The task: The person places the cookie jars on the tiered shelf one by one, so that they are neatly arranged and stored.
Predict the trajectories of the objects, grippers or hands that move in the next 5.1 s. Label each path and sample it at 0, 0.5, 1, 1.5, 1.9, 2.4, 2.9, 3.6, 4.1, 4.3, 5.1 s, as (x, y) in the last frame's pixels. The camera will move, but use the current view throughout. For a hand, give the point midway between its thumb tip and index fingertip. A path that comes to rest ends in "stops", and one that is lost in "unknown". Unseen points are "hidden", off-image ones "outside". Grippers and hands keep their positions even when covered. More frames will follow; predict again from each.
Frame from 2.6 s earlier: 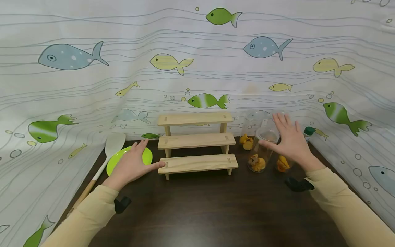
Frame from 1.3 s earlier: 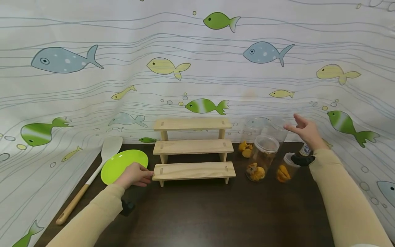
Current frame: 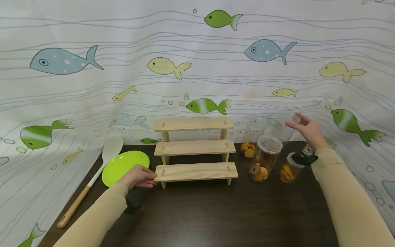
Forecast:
tall clear cookie jar: (281, 131) (292, 120) (287, 105) (249, 96) (223, 95) (200, 98) (184, 102) stops
right hand: (290, 117) (304, 102) (301, 79) (260, 70) (229, 70) (202, 70) (182, 77) (191, 75) (218, 78) (232, 82) (275, 103)

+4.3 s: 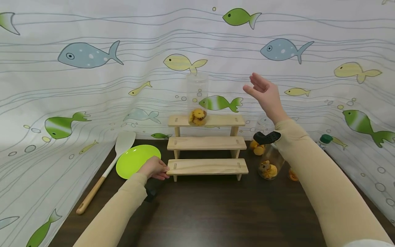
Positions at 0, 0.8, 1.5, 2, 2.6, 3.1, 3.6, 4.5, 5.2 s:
tall clear cookie jar: (262, 136) (262, 136) (262, 136) (265, 134) (264, 134) (264, 134) (264, 134) (283, 124) (273, 98)
right hand: (248, 80) (289, 102) (284, 118) (275, 122) (273, 121) (271, 122) (270, 123) (292, 109) (282, 81)

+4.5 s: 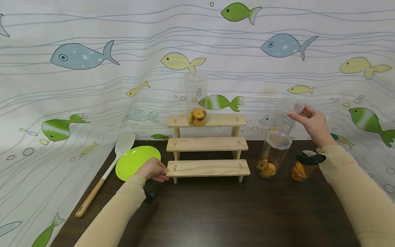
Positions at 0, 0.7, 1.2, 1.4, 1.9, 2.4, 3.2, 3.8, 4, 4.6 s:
tall clear cookie jar: (286, 124) (275, 97) (246, 94) (239, 95) (228, 98) stops
right hand: (295, 108) (284, 79) (253, 73) (244, 75) (233, 78) (232, 77) (247, 85) (269, 104) (273, 109) (280, 129)

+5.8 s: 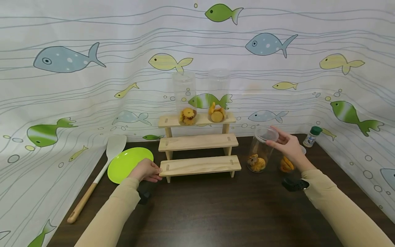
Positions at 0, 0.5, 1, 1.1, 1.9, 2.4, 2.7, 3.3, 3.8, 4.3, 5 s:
medium clear cookie jar: (262, 149) (264, 147) (267, 141) (268, 138) (246, 127) (215, 122) (200, 122) (190, 123) stops
right hand: (269, 134) (273, 131) (276, 123) (277, 120) (257, 105) (220, 99) (203, 100) (189, 102) (187, 101) (185, 100) (196, 106)

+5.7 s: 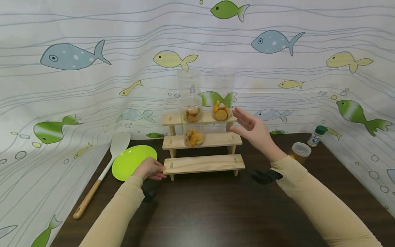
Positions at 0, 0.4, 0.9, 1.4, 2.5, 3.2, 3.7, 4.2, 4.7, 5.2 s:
small clear cookie jar: (298, 154) (298, 154) (298, 154) (298, 154) (299, 156) (298, 154) (290, 146) (274, 135) (253, 131) (238, 128)
right hand: (231, 118) (253, 127) (282, 135) (307, 144) (303, 149) (301, 147) (292, 137) (276, 123) (255, 118) (239, 117)

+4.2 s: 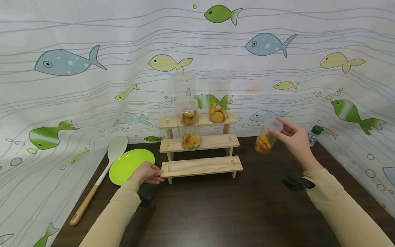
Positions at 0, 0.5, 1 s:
small clear cookie jar: (268, 137) (247, 134) (233, 131)
right hand: (272, 124) (251, 120) (235, 119)

